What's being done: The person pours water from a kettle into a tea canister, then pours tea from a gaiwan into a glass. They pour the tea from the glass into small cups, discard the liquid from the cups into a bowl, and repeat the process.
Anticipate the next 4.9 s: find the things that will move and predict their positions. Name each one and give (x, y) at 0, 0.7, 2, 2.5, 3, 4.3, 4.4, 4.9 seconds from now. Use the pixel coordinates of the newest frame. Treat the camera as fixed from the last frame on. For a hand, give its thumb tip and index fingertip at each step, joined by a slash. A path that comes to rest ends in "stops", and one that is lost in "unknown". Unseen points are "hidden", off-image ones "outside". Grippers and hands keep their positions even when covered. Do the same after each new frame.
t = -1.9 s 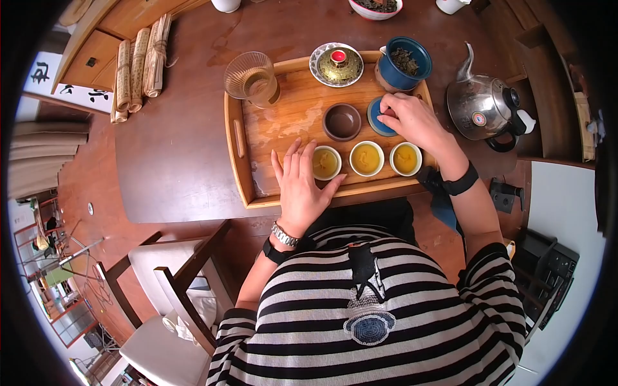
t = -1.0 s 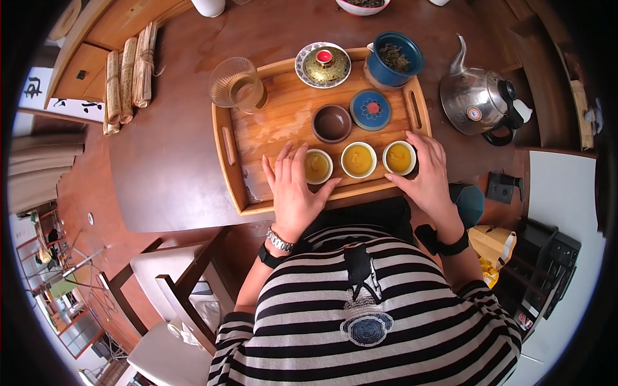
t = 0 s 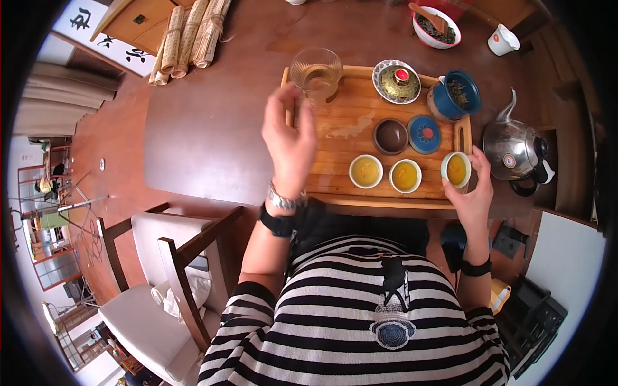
small pale green teacup: (457, 170) (487, 103) (486, 131) (441, 174) hidden (441, 171) stops
small pale green teacup: (406, 176) (406, 176) (406, 176) (406, 176) (406, 177) (485, 92) (480, 89) (490, 91)
left hand: (309, 105)/(296, 89) (342, 87)/(281, 57) (343, 89)/(296, 58) (344, 89)/(303, 61) unknown
right hand: (448, 180)/(474, 148) (477, 114)/(499, 80) (475, 147)/(490, 108) (433, 189)/(449, 156) (406, 197)/(424, 157) (483, 107)/(490, 70) (486, 103)/(482, 67) (486, 109)/(494, 70)

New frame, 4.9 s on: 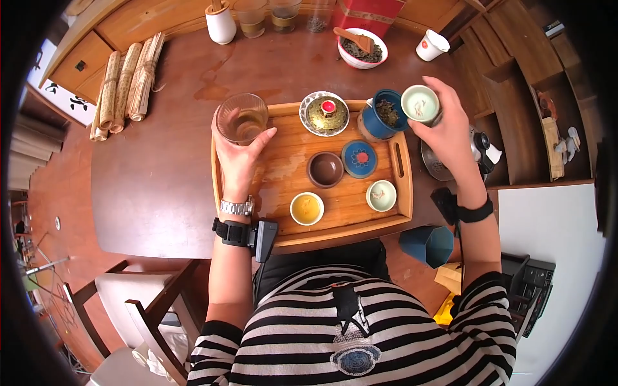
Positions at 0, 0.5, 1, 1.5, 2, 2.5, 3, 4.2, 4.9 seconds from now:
small pale green teacup: (420, 104) (351, 208) stops
small pale green teacup: (307, 208) (307, 208) (307, 208) (307, 208) (322, 203) (417, 106) (400, 102) (299, 211) (303, 211)
right hand: (418, 122)/(422, 82) (351, 222)/(355, 186) (343, 222)/(351, 185) (311, 227)/(307, 188) (327, 221)/(329, 175) (412, 121)/(424, 81) (417, 111)/(396, 82) (304, 227)/(299, 194) (332, 203)/(343, 180)

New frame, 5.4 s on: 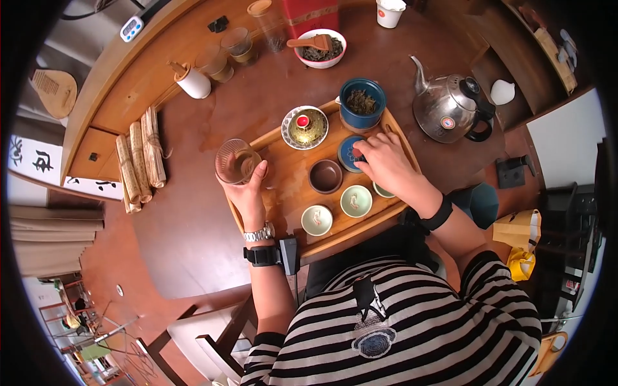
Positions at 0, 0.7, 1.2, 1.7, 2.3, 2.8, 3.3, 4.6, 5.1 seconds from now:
blue teapot lid with red knob: (352, 152) (359, 152) (358, 94) stops
left hand: (263, 163)/(223, 153) (263, 164)/(222, 154) (265, 163)/(224, 154) (265, 164)/(222, 155) (175, 299)/(128, 264) unknown
right hand: (360, 162)/(360, 151) (366, 151)/(371, 142) (361, 93)/(370, 88) (377, 94)/(382, 87) (397, 129)/(397, 124) (393, 131)/(394, 127) (395, 132)/(395, 128) unknown

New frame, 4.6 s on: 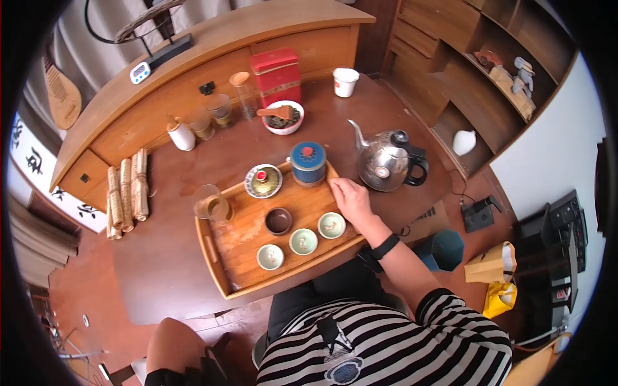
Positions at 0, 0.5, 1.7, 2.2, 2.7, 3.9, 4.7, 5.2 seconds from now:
blue teapot lid with red knob: (308, 155) (308, 155) (308, 141) (285, 141) (284, 148) (308, 146) (315, 154) (307, 155)
steel gooseneck kettle: (385, 162) (385, 162) (398, 150) (381, 136) (353, 125) (387, 164) stops

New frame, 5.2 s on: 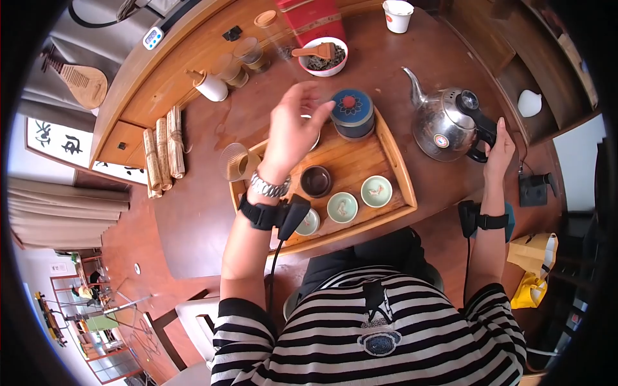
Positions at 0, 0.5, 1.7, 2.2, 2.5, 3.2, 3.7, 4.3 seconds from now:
blue teapot lid with red knob: (351, 105) (351, 105) (351, 105) (347, 108) (350, 106) (357, 103) (348, 101) (311, 119)
blue ceramic teapot: (353, 118) (353, 118) (353, 118) (347, 120) (350, 115) (353, 114) (346, 114) (317, 127)
gold gaiwan lid with red knob: (299, 137) (299, 137) (299, 137) (299, 137) (301, 132) (280, 120) (252, 135) (231, 132)
left hand: (326, 107)/(316, 89) (220, 180)/(211, 174) (271, 168)/(267, 165) (294, 144)/(284, 128) (303, 134)/(296, 123) (285, 121)/(277, 112) (252, 136)/(253, 123) (231, 133)/(232, 122)
right hand: (501, 120)/(488, 125) (503, 120)/(503, 113) (339, 108)/(347, 91) (341, 121)/(344, 90) (349, 132)/(348, 96) (353, 133)/(356, 92) (346, 127)/(344, 90) (323, 137)/(301, 109)

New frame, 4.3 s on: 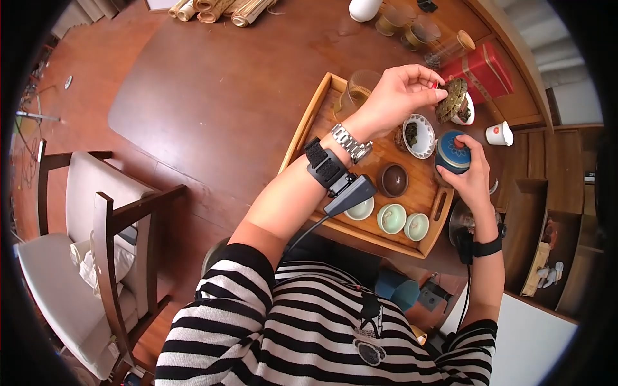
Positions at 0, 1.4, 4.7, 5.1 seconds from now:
blue teapot lid with red knob: (455, 149) (435, 139) hidden (430, 137)
blue ceramic teapot: (452, 158) (441, 144) hidden (435, 144)
gold gaiwan lid with red knob: (451, 100) (445, 88) hidden (446, 90)
left hand: (442, 95)/(443, 87) (432, 83)/(435, 75) unknown
right hand: (444, 166)/(461, 138) (441, 160)/(436, 125) unknown

